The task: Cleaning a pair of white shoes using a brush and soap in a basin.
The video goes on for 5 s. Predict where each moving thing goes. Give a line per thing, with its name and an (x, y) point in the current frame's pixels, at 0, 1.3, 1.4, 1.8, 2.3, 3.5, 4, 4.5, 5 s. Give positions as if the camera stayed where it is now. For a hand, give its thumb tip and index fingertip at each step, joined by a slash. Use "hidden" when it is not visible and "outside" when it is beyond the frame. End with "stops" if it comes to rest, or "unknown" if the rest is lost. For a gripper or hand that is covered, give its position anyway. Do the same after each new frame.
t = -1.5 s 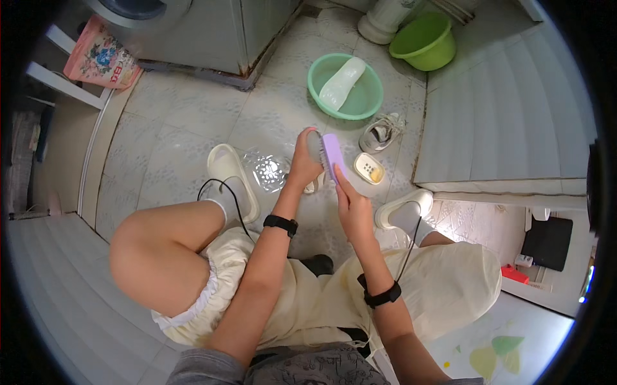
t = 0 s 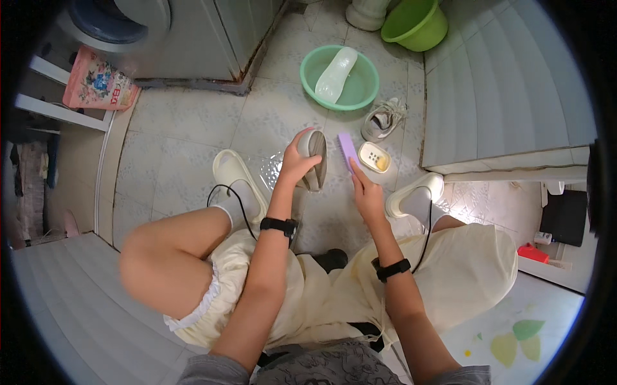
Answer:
purple scrub brush: (350, 159) (357, 163) (349, 166) (347, 163) (334, 165) (339, 145) (356, 165) (350, 174) (369, 160)
white sneaker: (313, 159) (321, 168) (321, 169) (318, 167) (322, 166) (319, 162) (325, 184) (319, 194) (327, 162)
white shoelace: hidden (306, 152) (306, 152) (306, 152) (306, 152) (306, 152) (309, 161) (313, 172) (317, 184)
left hand: (320, 156)/(311, 129) (305, 189)/(301, 168) (308, 187)/(302, 167) (305, 185)/(300, 168) (311, 186)/(302, 168) (308, 185)/(300, 166) (301, 191)/(300, 180) (335, 181)/(320, 177) (319, 149)/(322, 152)
right hand: (353, 175)/(352, 158) (354, 182)/(358, 165) (346, 190)/(346, 172) (347, 190)/(342, 169) (337, 191)/(334, 174) (342, 160)/(339, 146) (355, 178)/(359, 163) (349, 188)/(352, 175) (366, 171)/(370, 157)

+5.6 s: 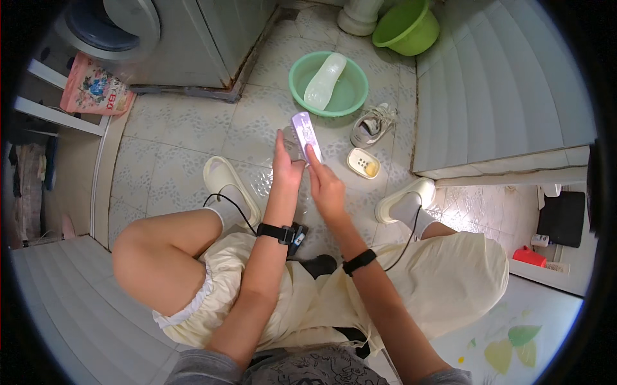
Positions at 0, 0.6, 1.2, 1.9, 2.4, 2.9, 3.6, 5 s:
purple scrub brush: (308, 141) (299, 144) (349, 119) (360, 107) (350, 116) (296, 151) (306, 126) (322, 140)
white sneaker: (297, 149) (298, 156) (270, 148) (296, 144) (290, 155) (287, 151) (294, 145) (291, 165)
left hand: (280, 134)/(294, 130) (269, 145)/(282, 141) (248, 137)/(259, 133) (301, 136)/(299, 133) (288, 144)/(293, 142) (266, 136)/(281, 131) (279, 133)/(291, 127) (313, 151)/(306, 156)
right hand: (312, 172)/(308, 153) (303, 175)/(302, 154) (348, 132)/(354, 111) (361, 105)/(362, 104) (356, 117)/(354, 107) (305, 174)/(303, 152) (310, 149)/(306, 128) (325, 161)/(325, 142)

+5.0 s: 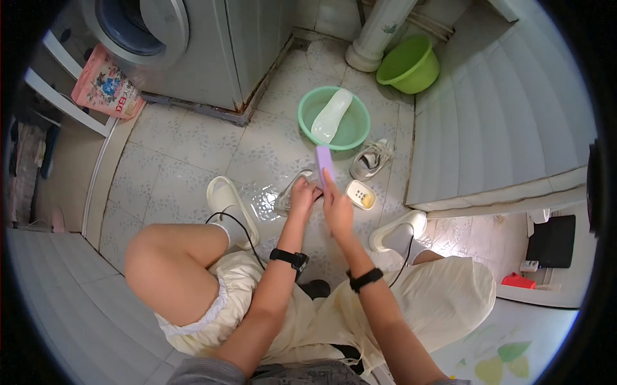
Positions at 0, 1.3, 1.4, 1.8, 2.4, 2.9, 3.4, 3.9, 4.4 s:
purple scrub brush: (326, 170) (347, 172) (340, 177) (323, 193) (305, 195) (297, 197) (305, 198) (340, 174) (337, 175)
white sneaker: (294, 192) (303, 175) (304, 176) (297, 181) (281, 190) (273, 186) (280, 185) (295, 183) (306, 181)
white shoelace: hidden (282, 174) (282, 175) (282, 183) (263, 198) (267, 193) (271, 189) (276, 185) (288, 189)
left hand: (315, 180)/(309, 184) (314, 179)/(308, 165) (316, 182)/(309, 167) (319, 199)/(310, 181) (299, 217)/(284, 201) (290, 211)/(285, 198) (297, 208)/(292, 198) (308, 204)/(299, 187) (326, 183)/(326, 174)
right hand: (327, 190)/(328, 173) (343, 188)/(353, 166) (337, 196)/(345, 173) (325, 213)/(328, 193) (311, 207)/(306, 192) (307, 214)/(300, 197) (311, 216)/(307, 200) (343, 183)/(342, 171) (338, 192)/(338, 173)

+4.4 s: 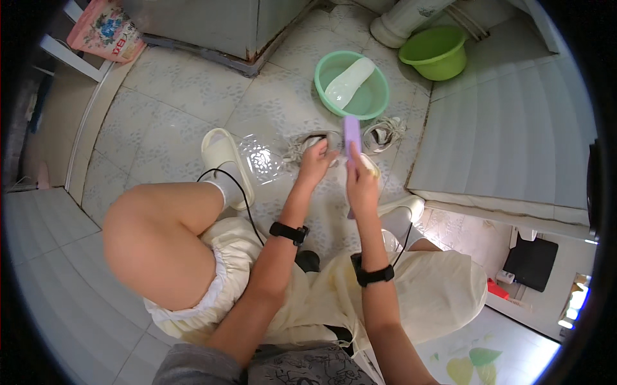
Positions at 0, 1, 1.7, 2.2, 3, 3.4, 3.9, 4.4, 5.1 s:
purple scrub brush: (353, 146) (328, 158) (349, 138) (322, 152) (322, 161) (326, 167) (325, 157) (331, 165) (288, 161)
white sneaker: (315, 146) (290, 154) (315, 153) (316, 155) (296, 156) (300, 157) (302, 161) (302, 168) (300, 163)
white shoelace: (294, 151) (274, 154) hidden hidden hidden hidden hidden hidden hidden
left hand: (337, 152)/(338, 142) (313, 165)/(310, 151) (316, 156)/(312, 143) (299, 137)/(307, 135) (265, 141)/(276, 135) (284, 154)/(280, 144) (288, 169)/(281, 155) (293, 172)/(289, 161) (284, 175)/(281, 168)
right hand: (351, 164)/(354, 144) (325, 178)/(327, 159) (342, 156)/(347, 139) (323, 185)/(328, 163) (317, 187)/(325, 169) (320, 189)/(325, 171) (323, 182)/(328, 166) (326, 188)/(331, 173) (296, 185)/(300, 164)

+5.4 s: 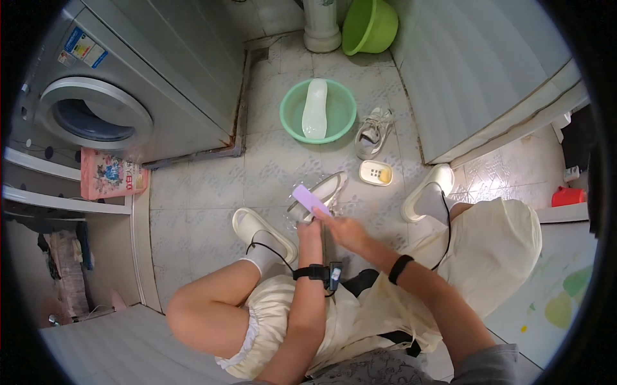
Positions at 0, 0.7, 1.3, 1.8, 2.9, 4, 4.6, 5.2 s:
purple scrub brush: (313, 203) (332, 169) (311, 223) (261, 165) (361, 195) (356, 218) stops
white sneaker: (320, 196) (307, 184) (296, 189) (313, 200) (336, 204) (335, 219) stops
white shoelace: hidden (288, 192) (286, 201) (302, 191) (338, 195) (339, 206) stops
left hand: (319, 214)/(316, 207) (315, 192)/(316, 199) (314, 210)/(313, 212) (324, 215)/(322, 218) (331, 220)/(337, 225) (324, 200)/(328, 200) (333, 215)/(329, 210) (344, 214)/(336, 209)
right hand: (331, 224)/(320, 210) (345, 184)/(342, 164) (348, 238)/(337, 225) (301, 166)/(291, 155) (372, 211)/(372, 191) (345, 211)/(348, 205) stops

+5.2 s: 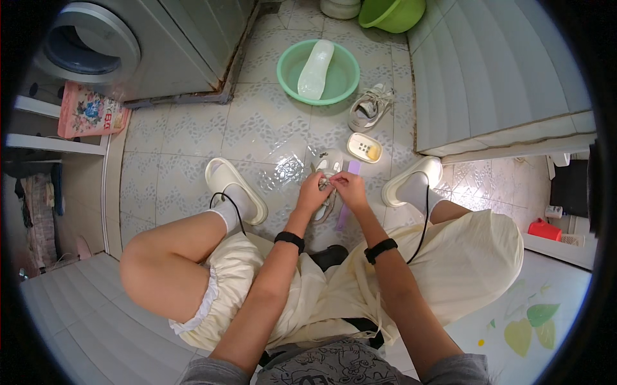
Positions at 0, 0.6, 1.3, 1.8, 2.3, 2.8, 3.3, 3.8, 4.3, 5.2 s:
white sneaker: (324, 188) (324, 188) (324, 188) (324, 188) (324, 188) (324, 188) (324, 188) (328, 192) (316, 170) (301, 137)
white shoelace: (327, 179) (333, 175) (323, 171) (329, 165) (328, 172) (329, 175) (328, 164) (335, 160) (320, 148) (299, 126)
left hand: (331, 186)/(324, 179) (329, 180)/(322, 176) (314, 142)/(316, 133) (318, 181)/(316, 177) (315, 181)/(316, 177) (324, 187)/(323, 181) (313, 162)/(312, 170) (324, 134)/(332, 141) (320, 164)/(320, 158) (285, 119)/(292, 114)
right hand: (333, 181)/(334, 177) (351, 174)/(355, 169) (330, 189)/(333, 183) (358, 154)/(352, 151) (325, 187)/(334, 180) (328, 190)/(334, 184) (337, 172)/(338, 176) (330, 159)/(322, 170) (324, 118)/(326, 132) (335, 90)/(334, 94)

